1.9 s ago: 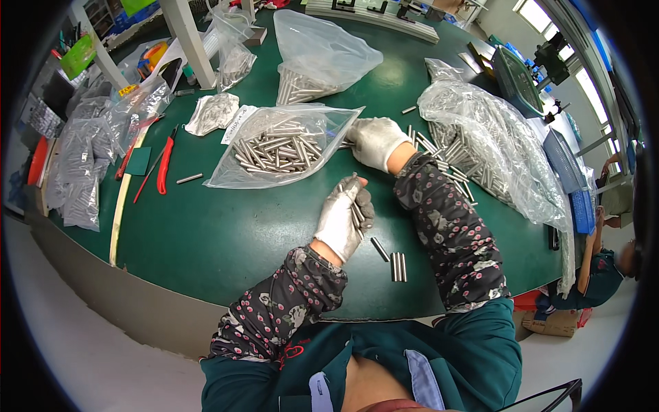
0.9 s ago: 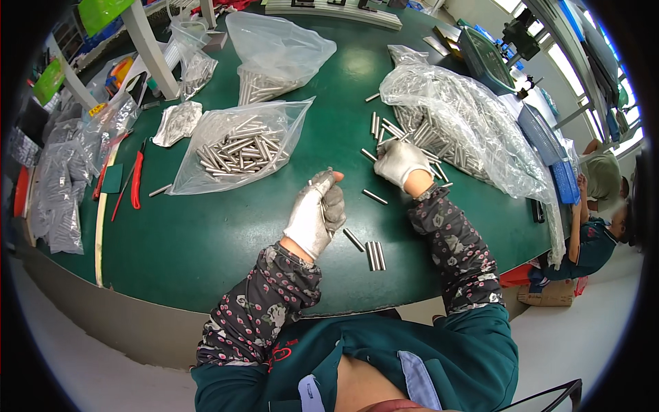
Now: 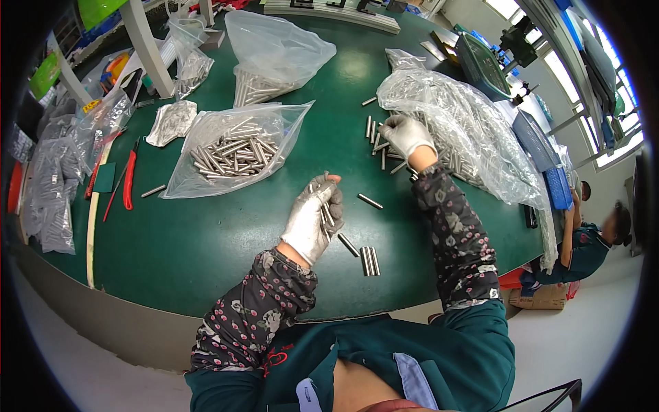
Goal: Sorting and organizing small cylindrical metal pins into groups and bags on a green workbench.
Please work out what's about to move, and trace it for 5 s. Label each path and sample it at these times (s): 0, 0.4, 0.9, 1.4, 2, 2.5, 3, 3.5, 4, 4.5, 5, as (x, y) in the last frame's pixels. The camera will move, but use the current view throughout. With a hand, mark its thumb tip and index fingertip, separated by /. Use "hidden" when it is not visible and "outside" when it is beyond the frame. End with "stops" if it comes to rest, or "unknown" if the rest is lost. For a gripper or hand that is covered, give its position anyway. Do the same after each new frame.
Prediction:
left hand: (331, 186)/(336, 181) (328, 185)/(335, 181) (318, 179)/(337, 181) (328, 185)/(337, 179) (320, 175)/(337, 178) (327, 179)/(338, 181) (332, 184)/(335, 184) stops
right hand: (380, 128)/(384, 128) (357, 136)/(367, 132) (350, 144)/(353, 149) (371, 142)/(366, 138) (347, 180)/(353, 186) (354, 175)/(350, 167) (411, 145)/(398, 139) (374, 180)/(367, 172) (401, 160)/(393, 150) (406, 146)/(403, 146) (392, 163)/(389, 156)

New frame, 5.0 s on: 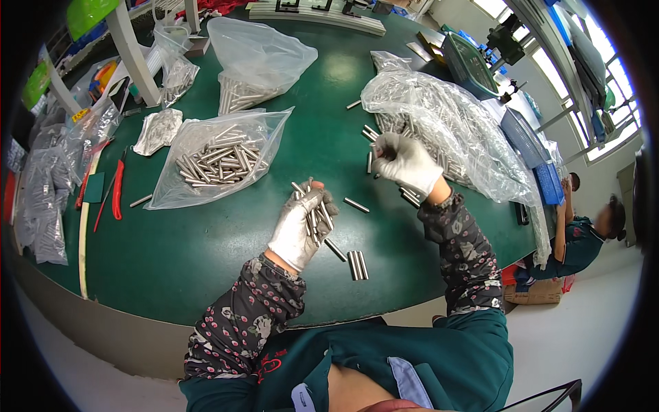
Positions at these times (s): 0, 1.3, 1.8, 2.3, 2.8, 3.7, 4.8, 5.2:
handful of metal pins: (315, 215) (316, 215) (317, 213) (325, 219) (236, 114) hidden hidden hidden
left hand: (314, 192)/(318, 189) (321, 197)/(319, 188) (319, 190)/(321, 187) (332, 203)/(332, 191) (233, 149)/(248, 113) (253, 154)/(273, 136) (368, 148)/(374, 149) (386, 159)/(391, 149)
right hand: (377, 166)/(373, 159) (375, 145)/(375, 137) (353, 190)/(357, 190) (367, 189)/(358, 170) (399, 215)/(389, 206) (420, 211)/(411, 203) (447, 183)/(446, 179) (442, 184)/(441, 179)

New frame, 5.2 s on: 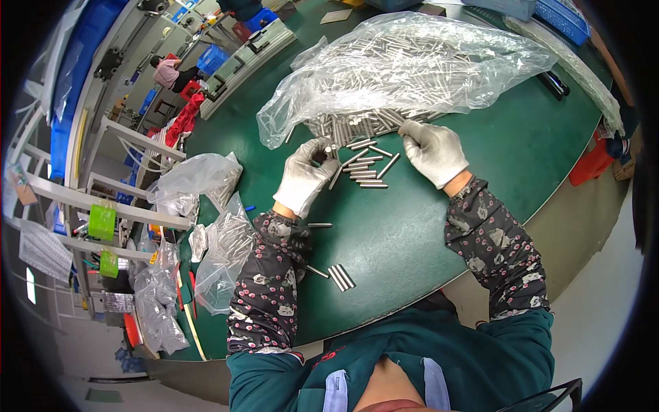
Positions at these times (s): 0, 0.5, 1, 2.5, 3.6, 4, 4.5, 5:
left hand: (332, 162)/(330, 150) (294, 184)/(298, 180) (264, 234)/(265, 219) (278, 224)/(286, 219) (333, 229)/(331, 222) (311, 224)/(311, 217) (304, 225)/(304, 219) (294, 222)/(298, 220)
right hand: (409, 137)/(405, 133) (409, 140)/(406, 137) (387, 148)/(383, 143) (340, 174)/(337, 170) (334, 177)/(343, 174) (373, 149)/(371, 141) (392, 147)/(393, 144) (400, 146)/(401, 144)

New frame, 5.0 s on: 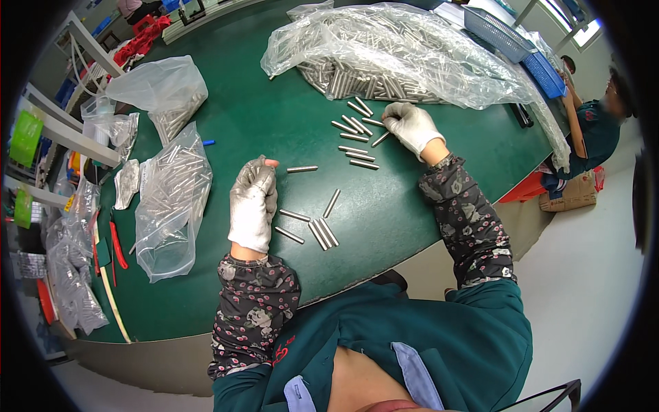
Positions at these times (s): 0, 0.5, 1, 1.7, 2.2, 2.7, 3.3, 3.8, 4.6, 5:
clear plastic bag of metal pins: (172, 201) (172, 201) (172, 201) (174, 197) (150, 231) (150, 231) (174, 197) (191, 194) (221, 184) (234, 176)
smaller clear zip bag of pins: (114, 128) (114, 128) (114, 128) (114, 128) (114, 128) (114, 128) (114, 128) (114, 128) (138, 94) (133, 96)
white paper label: (146, 175) (146, 175) (146, 175) (146, 175) (156, 175) (112, 140) (136, 179) (161, 213) stops
left hand: (270, 168)/(274, 167) (258, 169)/(268, 172) (270, 163)/(277, 165) (187, 220)/(187, 203) (180, 269)/(144, 251) (165, 248)/(158, 242) (157, 225)/(156, 228) (173, 245)/(158, 236) (195, 252)/(165, 224) (185, 243)/(156, 218)
right hand: (387, 119)/(385, 117) (298, 89)/(298, 85) (293, 115)/(293, 112) (224, 176)/(222, 168) (155, 155)/(153, 151) (126, 129)/(128, 123) (188, 224)/(178, 218) (201, 232)/(179, 166) (132, 115)/(144, 106) (114, 100)/(120, 100)

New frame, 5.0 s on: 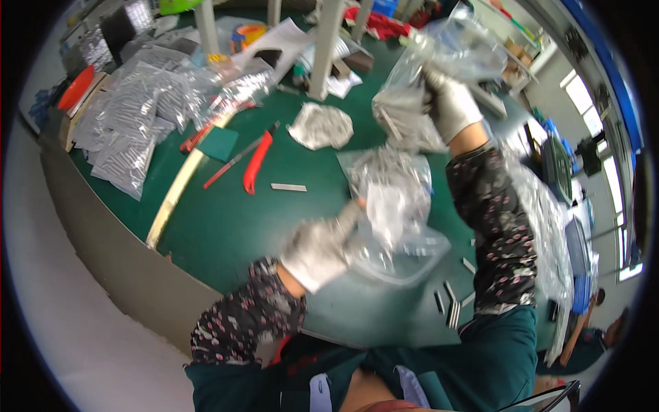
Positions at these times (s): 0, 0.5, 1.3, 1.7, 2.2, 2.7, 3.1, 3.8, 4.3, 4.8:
smaller clear zip bag of pins: (424, 93) (408, 177) (367, 89) (340, 73) (373, 82) stops
metal pin: (450, 291) (450, 291) (450, 291) (450, 291) (450, 291) (450, 291) (450, 291) (450, 291) (432, 302) hidden
left hand: (357, 240)/(354, 197) (378, 180)/(383, 166) outside (322, 18)/(315, 11) (343, 230)/(352, 197) (340, 275)/(350, 253) (336, 270)/(345, 252) (368, 273)/(382, 261) (415, 287)/(429, 287) (414, 314)/(434, 283)
right hand: (415, 75)/(410, 77) (416, 212)/(407, 195) (457, 30)/(445, 29) (430, 43)/(425, 34) (499, 312)/(499, 306) (494, 316)/(496, 314) (494, 316)/(495, 315) (486, 317)/(487, 312) (460, 301)/(459, 297) (425, 321)/(438, 292)

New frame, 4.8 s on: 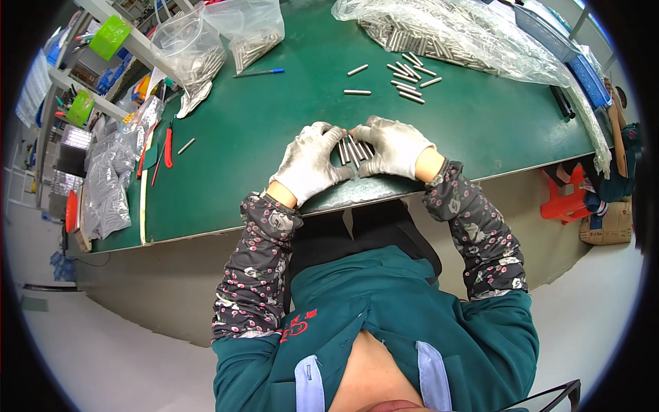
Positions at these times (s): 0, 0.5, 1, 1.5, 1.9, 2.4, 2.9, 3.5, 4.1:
metal pin: (357, 92) (357, 92) (357, 92) (369, 85) (330, 118) (325, 147) hidden hidden hidden
metal pin: (357, 70) (357, 70) (357, 70) (366, 76) (326, 115) (320, 148) hidden hidden hidden
small bunch of metal pins: (410, 94) (410, 94) (404, 91) (403, 108) (383, 136) (370, 148) hidden hidden hidden
left hand: (349, 173)/(343, 131) (347, 170)/(341, 121) (339, 137)/(333, 99) (360, 90)/(360, 77) (323, 125)/(320, 116) (330, 171)/(323, 123) (334, 177)/(336, 134) (328, 174)/(326, 130) (333, 174)/(329, 137)
right hand: (364, 172)/(361, 138) (356, 168)/(356, 137) (410, 122)/(407, 98) (407, 112)/(415, 111) (388, 142)/(400, 144) (383, 166)/(371, 123) (369, 160)/(365, 138) (400, 141)/(392, 137) (392, 151)/(386, 126)

